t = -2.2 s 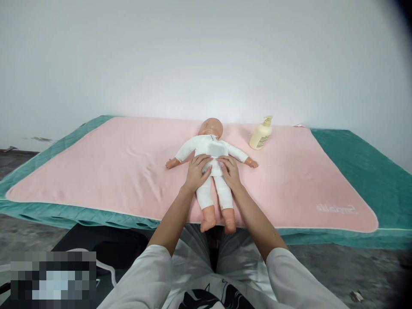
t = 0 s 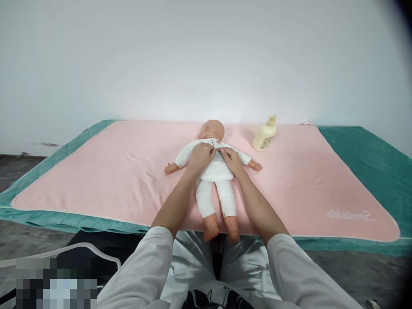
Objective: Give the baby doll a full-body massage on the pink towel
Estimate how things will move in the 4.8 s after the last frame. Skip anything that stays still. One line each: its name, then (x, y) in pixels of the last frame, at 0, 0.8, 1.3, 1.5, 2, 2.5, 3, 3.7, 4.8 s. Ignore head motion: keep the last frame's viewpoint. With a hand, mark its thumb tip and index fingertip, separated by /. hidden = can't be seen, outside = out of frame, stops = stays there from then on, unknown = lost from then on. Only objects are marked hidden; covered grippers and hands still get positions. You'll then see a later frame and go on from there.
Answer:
left hand: (214, 149)/(214, 152) (212, 147)/(214, 146) (210, 149)/(214, 146) (210, 150)/(212, 144) (212, 170)/(215, 172) (213, 172)/(215, 177) (210, 170)/(214, 170) (211, 168)/(214, 169) (210, 168)/(215, 165)
right hand: (221, 150)/(215, 150) (218, 150)/(213, 146) (219, 149)/(213, 147) (222, 152)/(217, 148) (223, 174)/(217, 172) (223, 174)/(216, 177) (224, 175)/(217, 172) (224, 173)/(217, 171) (224, 173)/(218, 167)

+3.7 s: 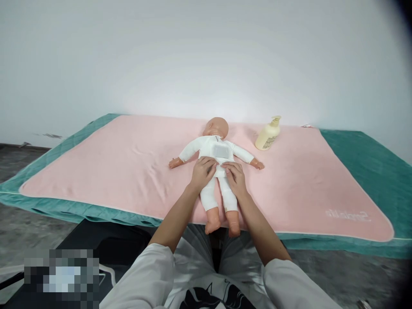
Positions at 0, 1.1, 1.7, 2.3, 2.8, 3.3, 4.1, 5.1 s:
left hand: (215, 164)/(219, 165) (215, 164)/(219, 161) (215, 164)/(218, 160) (215, 163)/(218, 157) (215, 163)/(218, 157) (217, 161)/(219, 153) (218, 158)/(220, 151) (219, 150)/(218, 148)
right hand: (228, 170)/(221, 167) (227, 169)/(222, 163) (227, 167)/(222, 162) (226, 166)/(222, 159) (227, 163)/(221, 160) (223, 161)/(219, 155) (221, 158)/(217, 152) (224, 150)/(217, 148)

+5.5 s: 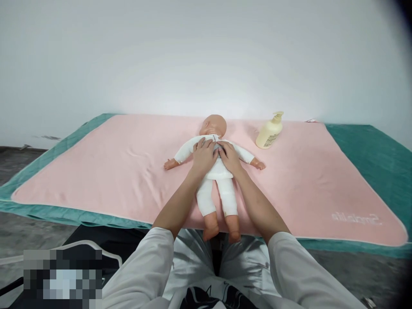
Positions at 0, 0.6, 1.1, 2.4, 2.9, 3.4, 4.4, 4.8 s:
left hand: (217, 149)/(217, 143) (217, 149)/(217, 143) (217, 148)/(217, 142) (214, 167)/(216, 173) (211, 166)/(215, 168) (212, 165)/(216, 168) (216, 155)/(212, 164) (211, 154)/(213, 157)
right hand: (220, 148)/(215, 143) (219, 147)/(215, 142) (219, 147)/(215, 143) (224, 171)/(218, 175) (224, 170)/(218, 169) (223, 169)/(218, 168) (223, 158)/(221, 165) (220, 156)/(214, 154)

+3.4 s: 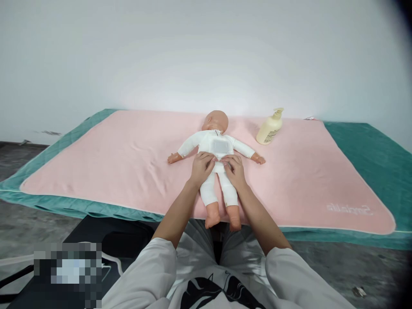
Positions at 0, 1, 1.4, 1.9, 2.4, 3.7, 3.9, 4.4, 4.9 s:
left hand: (214, 158)/(218, 161) (218, 149)/(214, 158) (214, 148)/(215, 151) (213, 145)/(215, 149) (211, 146)/(216, 145) (213, 146)/(216, 140) (213, 146)/(215, 138) (216, 145)/(216, 139) (213, 155)/(218, 153)
right hand: (225, 162)/(220, 162) (225, 152)/(223, 159) (222, 150)/(216, 148) (220, 148)/(215, 147) (220, 147)/(216, 144) (220, 145)/(216, 142) (221, 144)/(218, 139) (219, 144)/(216, 140) (228, 150)/(223, 145)

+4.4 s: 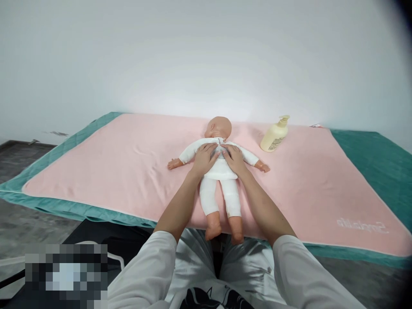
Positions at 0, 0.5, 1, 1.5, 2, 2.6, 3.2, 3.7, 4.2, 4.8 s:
left hand: (219, 152)/(219, 145) (216, 162)/(221, 160) (216, 174)/(221, 176) (217, 173)/(221, 175) (217, 170)/(220, 171) (216, 170)/(220, 167) (216, 168)/(220, 166) (215, 167)/(221, 165) (217, 163)/(220, 163) (217, 158)/(220, 157)
right hand: (223, 150)/(220, 146) (231, 157)/(227, 152) (231, 174)/(224, 176) (230, 172)/(223, 174) (230, 169)/(223, 171) (229, 170)/(223, 168) (228, 164)/(223, 168) (230, 159)/(223, 158) (226, 158)/(220, 156) (225, 154)/(219, 148)

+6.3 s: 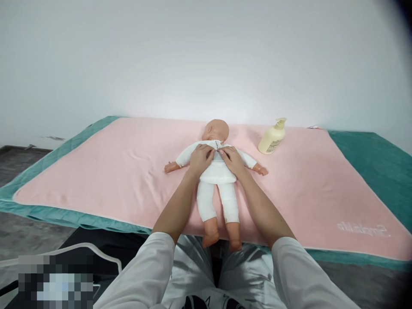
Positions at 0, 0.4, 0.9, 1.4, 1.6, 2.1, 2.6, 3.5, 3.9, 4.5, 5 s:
left hand: (214, 150)/(215, 152) (213, 151)/(216, 149) (212, 151)/(215, 150) (212, 151)/(216, 148) (211, 151)/(215, 148) (214, 171)/(218, 170) (214, 178)/(217, 180) (212, 176)/(217, 175) (212, 175)/(217, 175) (212, 173)/(217, 171) (212, 171)/(217, 168)
right hand: (220, 151)/(215, 152) (220, 153)/(217, 148) (220, 153)/(217, 149) (220, 153)/(216, 149) (221, 154)/(218, 149) (228, 171)/(222, 167) (224, 179)/(218, 180) (226, 177)/(220, 175) (226, 176)/(220, 175) (225, 173)/(219, 171) (225, 173)/(219, 168)

